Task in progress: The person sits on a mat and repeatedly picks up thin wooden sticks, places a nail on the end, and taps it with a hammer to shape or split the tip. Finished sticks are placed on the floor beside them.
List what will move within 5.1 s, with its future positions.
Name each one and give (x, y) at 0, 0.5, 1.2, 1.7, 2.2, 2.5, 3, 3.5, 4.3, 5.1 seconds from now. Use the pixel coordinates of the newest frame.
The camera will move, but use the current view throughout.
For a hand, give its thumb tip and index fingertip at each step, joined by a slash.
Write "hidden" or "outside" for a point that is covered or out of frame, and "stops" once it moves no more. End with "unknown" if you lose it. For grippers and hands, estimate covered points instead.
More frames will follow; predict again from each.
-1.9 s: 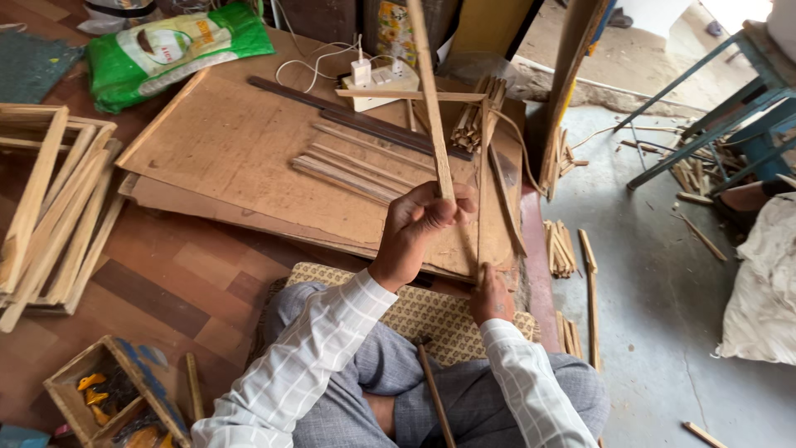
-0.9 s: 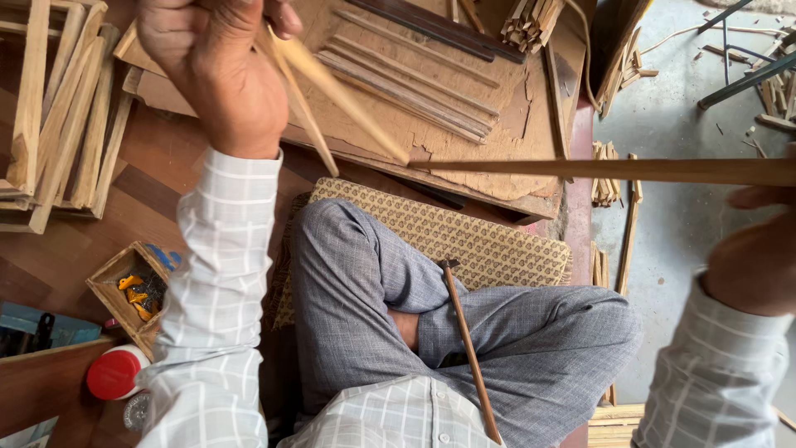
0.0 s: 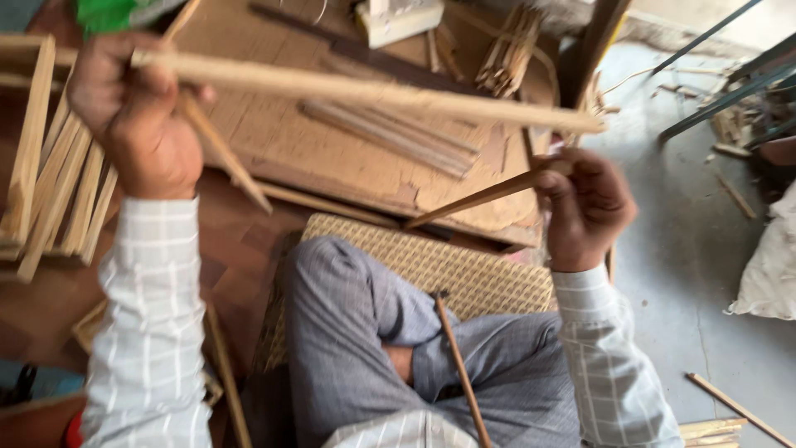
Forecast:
small hammer with wooden handle: (460, 367) (460, 367) (460, 367) (460, 367) (460, 367) (460, 367) (460, 367) (460, 367) (608, 234) (696, 183)
rectangular wooden frame: (367, 149) (327, 152) (294, 162) (290, 164) (292, 163) (303, 160) (305, 161) (307, 161) (300, 157) (289, 157)
left hand: (163, 69)/(166, 63) (91, 83)/(101, 80) (470, 150)/(479, 126) (465, 155)/(472, 135) (468, 157)/(473, 143) (471, 163)/(477, 150) (473, 159)/(479, 146) (477, 160)/(485, 145) (490, 147)/(483, 140) (485, 142)/(480, 135)
right hand: (547, 171)/(562, 149) (513, 135)/(525, 106) (465, 166)/(469, 148) (447, 176)/(450, 164) (443, 180)/(443, 164) (452, 185)/(452, 169) (453, 181)/(451, 168) (457, 186)/(457, 169) (599, 295)/(608, 267) (683, 257)/(687, 226)

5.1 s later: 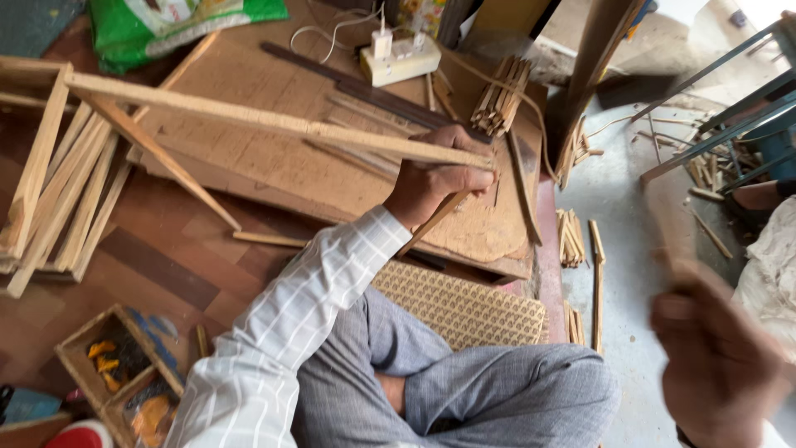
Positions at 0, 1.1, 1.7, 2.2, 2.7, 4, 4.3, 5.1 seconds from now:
small hammer with wooden handle: (669, 218) (548, 277) (452, 387) stops
rectangular wooden frame: (298, 182) (293, 189) (267, 146) (354, 138) (420, 132) (298, 174) (285, 183) (292, 195)
left hand: (482, 176)/(477, 170) (475, 191)/(476, 179) (437, 123)/(432, 131) unknown
right hand: (664, 289)/(666, 259) (554, 342)/(546, 324) (455, 380)/(463, 362) (412, 294)/(433, 258) (498, 291)/(494, 280) (482, 195)/(486, 176) (463, 196)/(470, 164) (448, 210)/(451, 203)

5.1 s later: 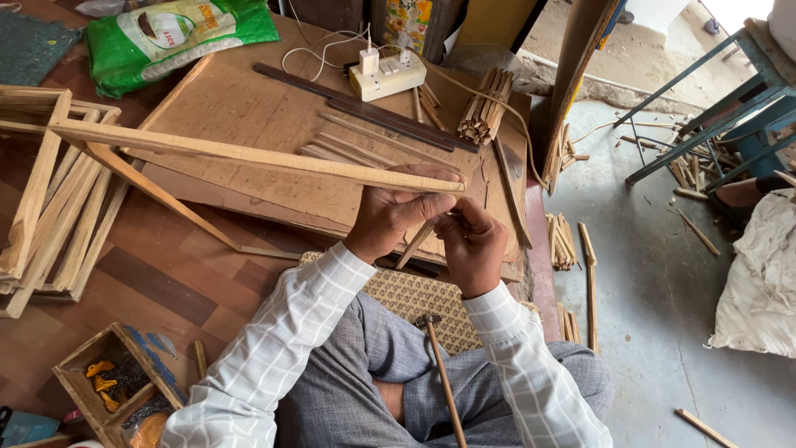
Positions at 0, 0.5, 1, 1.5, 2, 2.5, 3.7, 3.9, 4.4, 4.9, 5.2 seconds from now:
small hammer with wooden handle: (445, 380) (445, 380) (445, 380) (444, 379) (566, 228) (586, 216) (516, 302) (449, 365) (432, 346) (450, 365) (450, 365)
rectangular wooden frame: (286, 205) (288, 206) (289, 206) (289, 194) (284, 196) (279, 195) (289, 191) (299, 184) (332, 146) (398, 155) (389, 129)
left hand: (437, 200)/(446, 185) (451, 201)/(454, 180) (453, 197)/(455, 179) (462, 190)/(457, 180) (467, 184)/(456, 176) (468, 181)/(458, 176) (445, 170)/(450, 159) (358, 120)/(376, 119) outside/(352, 3) outside (475, 92)/(470, 108)
right hand: (436, 215)/(439, 208) (433, 216)/(439, 204) (432, 219)/(440, 205) (439, 395)/(439, 383) (603, 295)/(604, 262) (642, 288)/(644, 275) (526, 342)/(520, 330) (450, 386)/(446, 377) (427, 356)/(442, 341) (414, 331)/(445, 286) (450, 311)/(446, 297)

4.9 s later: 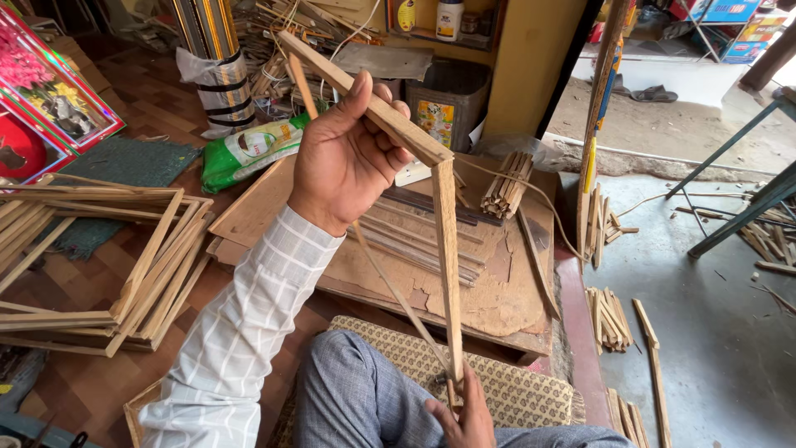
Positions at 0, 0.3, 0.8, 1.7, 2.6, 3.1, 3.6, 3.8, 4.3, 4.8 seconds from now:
rectangular wooden frame: (392, 224) (406, 206) (339, 222) (123, 261) hidden hidden hidden hidden hidden hidden
shorter pale wooden stick: (410, 255) (410, 255) (410, 255) (410, 255) (410, 255) (397, 261) (445, 287) (417, 270) (402, 279) (391, 285)
left hand: (350, 79)/(377, 97) (401, 171)/(412, 183) (339, 360)/(335, 337) (132, 282)/(131, 278) (415, 272)/(424, 256) (406, 270)/(413, 266) (436, 277)/(446, 269) (439, 278)/(432, 274) (390, 289)/(395, 285) (394, 296)/(401, 291)
right hand: (429, 398)/(463, 354) (465, 379)/(463, 365) (475, 335)/(462, 329) (688, 410)/(698, 405) (656, 433)/(663, 431) (654, 434)/(661, 432) outside outside outside outside

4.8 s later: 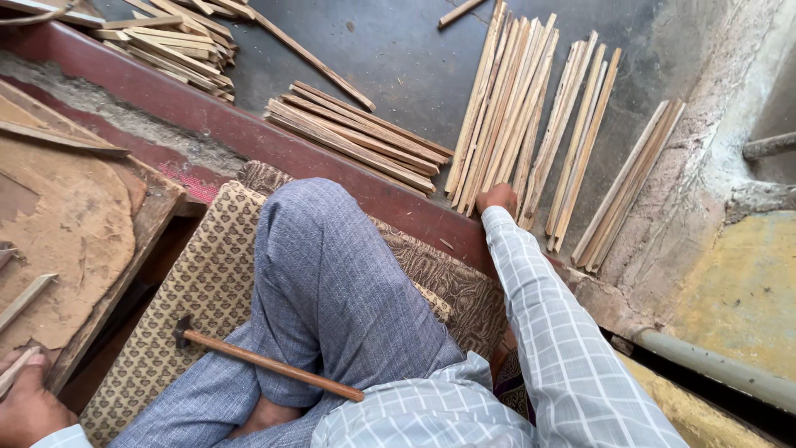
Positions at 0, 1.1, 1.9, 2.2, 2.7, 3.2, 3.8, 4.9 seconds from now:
small hammer with wooden handle: (270, 363) (270, 363) (270, 363) (270, 363) (270, 363) (270, 363) (270, 363) outside
shorter pale wooden stick: (15, 371) outside outside outside outside outside outside outside
long thin wooden stick: (529, 134) (313, 106) outside outside outside outside outside outside
left hand: (44, 363)/(36, 351) outside outside outside outside outside outside outside
right hand: (483, 196)/(491, 199) (391, 49)/(378, 58) outside outside outside outside outside outside

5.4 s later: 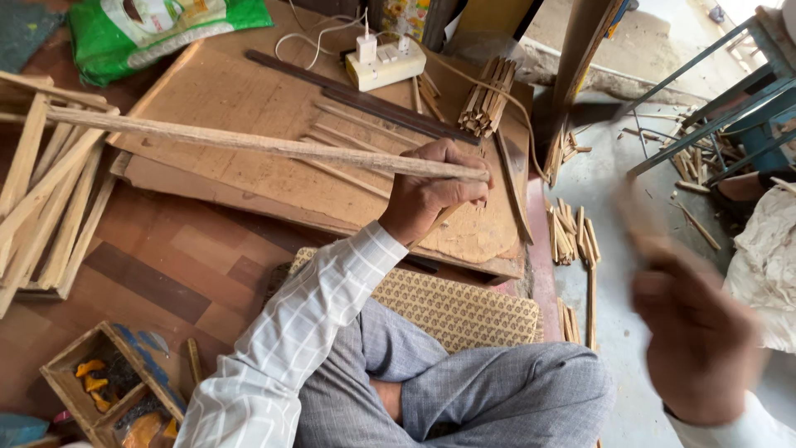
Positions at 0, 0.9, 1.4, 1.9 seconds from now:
small hammer with wooden handle: (641, 224) (561, 238) (445, 399) (448, 403)
shorter pale wooden stick: (267, 144) (253, 141) (272, 90) hidden
long thin wooden stick: (444, 217) (446, 214) (429, 176) (460, 188)
left hand: (478, 186)/(472, 179) (474, 187)/(471, 179) (441, 110)/(443, 102) (426, 154)/(420, 160)
right hand: (629, 268)/(623, 241) (601, 293)/(594, 270) (436, 367)/(448, 344) (455, 316)/(462, 304)

